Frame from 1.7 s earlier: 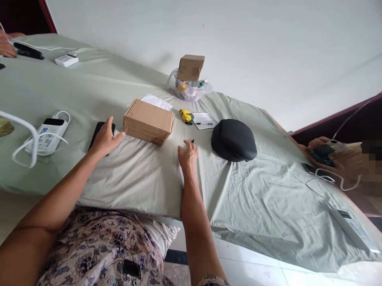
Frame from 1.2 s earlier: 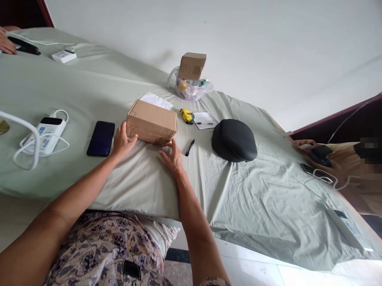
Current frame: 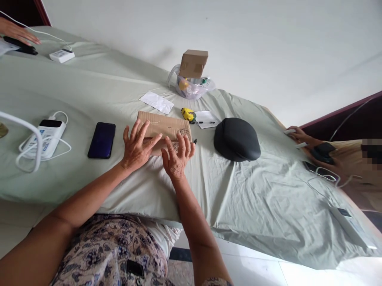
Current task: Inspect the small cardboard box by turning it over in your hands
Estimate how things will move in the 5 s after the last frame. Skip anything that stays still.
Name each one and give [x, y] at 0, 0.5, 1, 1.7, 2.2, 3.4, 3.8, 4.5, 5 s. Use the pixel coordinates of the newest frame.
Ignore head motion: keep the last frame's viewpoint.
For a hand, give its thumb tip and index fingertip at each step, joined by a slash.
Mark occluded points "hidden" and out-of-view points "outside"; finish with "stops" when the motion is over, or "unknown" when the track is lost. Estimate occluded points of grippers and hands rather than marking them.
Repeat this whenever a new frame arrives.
taped cardboard box with pen scribbles: [162, 133] [162, 133] [164, 135] [164, 136] [155, 127] [157, 121] [154, 114] [171, 125] [174, 126]
left hand: [153, 144]/[158, 135] [148, 140]/[151, 130] [141, 134]/[134, 120] [146, 138]/[139, 122] [137, 132]/[131, 118] [141, 135]/[134, 122] [144, 141]/[145, 128] [155, 154]/[164, 150] [161, 155]/[155, 132]
right hand: [161, 149]/[162, 139] [182, 145]/[181, 135] [190, 146]/[201, 135] [182, 145]/[190, 131] [176, 145]/[179, 135] [180, 145]/[182, 139] [174, 145]/[174, 146] [172, 160]/[186, 139] [174, 153]/[183, 140]

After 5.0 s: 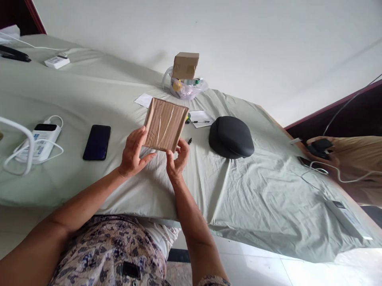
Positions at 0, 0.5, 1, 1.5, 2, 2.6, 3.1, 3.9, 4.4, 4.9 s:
taped cardboard box with pen scribbles: [165, 125] [159, 125] [153, 125] [155, 127] [163, 127] [161, 127] [154, 130] [164, 133] stops
left hand: [155, 154]/[147, 132] [145, 144]/[141, 127] [153, 152]/[154, 143] [153, 154]/[157, 146] [149, 152]/[158, 147] [141, 150]/[146, 137] [150, 149]/[129, 125] [156, 156]/[150, 134] [149, 157]/[147, 133] [144, 151]/[134, 121]
right hand: [168, 152]/[176, 139] [169, 148]/[174, 137] [172, 143]/[180, 136] [156, 150]/[183, 134] [186, 143]/[185, 142] [183, 142]/[179, 137] [153, 152]/[156, 155] [157, 156]/[163, 140] [177, 148]/[187, 134] unknown

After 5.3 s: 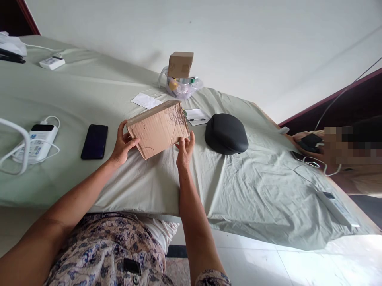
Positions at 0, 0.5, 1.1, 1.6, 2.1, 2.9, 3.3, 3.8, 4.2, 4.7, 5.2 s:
taped cardboard box with pen scribbles: [158, 130] [150, 120] [157, 127] [159, 130] [154, 131] [154, 128] [153, 125] [153, 125] [153, 125] [152, 127] [150, 126]
left hand: [138, 139]/[126, 122] [134, 133]/[123, 124] [136, 134]/[131, 130] [132, 131]/[136, 132] [127, 129]/[130, 123] [147, 144]/[130, 126] [141, 138]/[131, 126] [131, 134]/[129, 131] [129, 136]/[130, 132] [133, 136]/[128, 131] [132, 140]/[126, 133]
right hand: [182, 138]/[189, 131] [147, 151]/[167, 130] [165, 143]/[182, 130] [190, 138]/[185, 140] [180, 138]/[177, 142] [156, 142]/[177, 137] [180, 139]/[176, 137] [177, 139]/[177, 138] [171, 142]/[173, 141] [171, 141]/[172, 145] [161, 149]/[165, 150]

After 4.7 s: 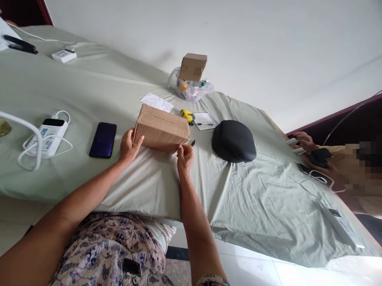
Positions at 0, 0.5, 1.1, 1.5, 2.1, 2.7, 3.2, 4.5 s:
left hand: [142, 137]/[136, 132] [139, 141]/[134, 133] [153, 146]/[134, 128] [153, 144]/[133, 127] [150, 143]/[134, 126] [150, 143]/[135, 131] [141, 142]/[137, 134] [148, 141]/[140, 129]
right hand: [180, 145]/[180, 149] [168, 152]/[172, 153] [164, 148]/[179, 147] [168, 148]/[178, 146] [184, 148]/[181, 150] [186, 148]/[182, 154] [184, 145]/[182, 156] [172, 136]/[182, 132]

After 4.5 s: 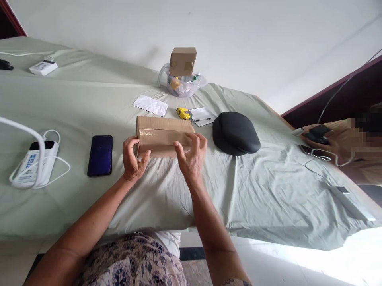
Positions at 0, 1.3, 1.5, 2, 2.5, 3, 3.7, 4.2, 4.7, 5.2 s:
taped cardboard box with pen scribbles: [165, 137] [160, 147] [159, 147] [160, 141] [150, 144] [154, 138] [154, 140] [155, 136] [160, 136] [154, 132]
left hand: [149, 152]/[138, 140] [135, 144]/[126, 136] [140, 144]/[129, 133] [153, 151]/[137, 142] [131, 142]/[129, 132] [156, 161]/[148, 143] [152, 158]/[145, 141] [133, 149]/[134, 134] [129, 145]/[137, 137] [129, 142]/[137, 141]
right hand: [174, 143]/[184, 136] [192, 150]/[185, 145] [192, 150]/[185, 146] [166, 152]/[181, 148] [172, 155]/[167, 155] [162, 156]/[161, 154] [180, 147]/[177, 148] [182, 150]/[176, 144] [170, 157]/[180, 139] [150, 161]/[163, 143]

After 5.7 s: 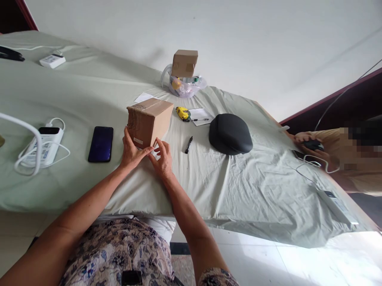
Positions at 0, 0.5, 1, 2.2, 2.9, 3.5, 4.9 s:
taped cardboard box with pen scribbles: [150, 122] [152, 123] [159, 128] [168, 134] [161, 132] [163, 131] [158, 137]
left hand: [153, 148]/[127, 126] [152, 148]/[127, 126] [146, 142]/[140, 128] [144, 148]/[142, 126] [143, 141]/[138, 129] [150, 145]/[140, 127] [138, 134]/[135, 125]
right hand: [147, 153]/[155, 139] [145, 154]/[155, 141] [172, 143]/[176, 138] unknown

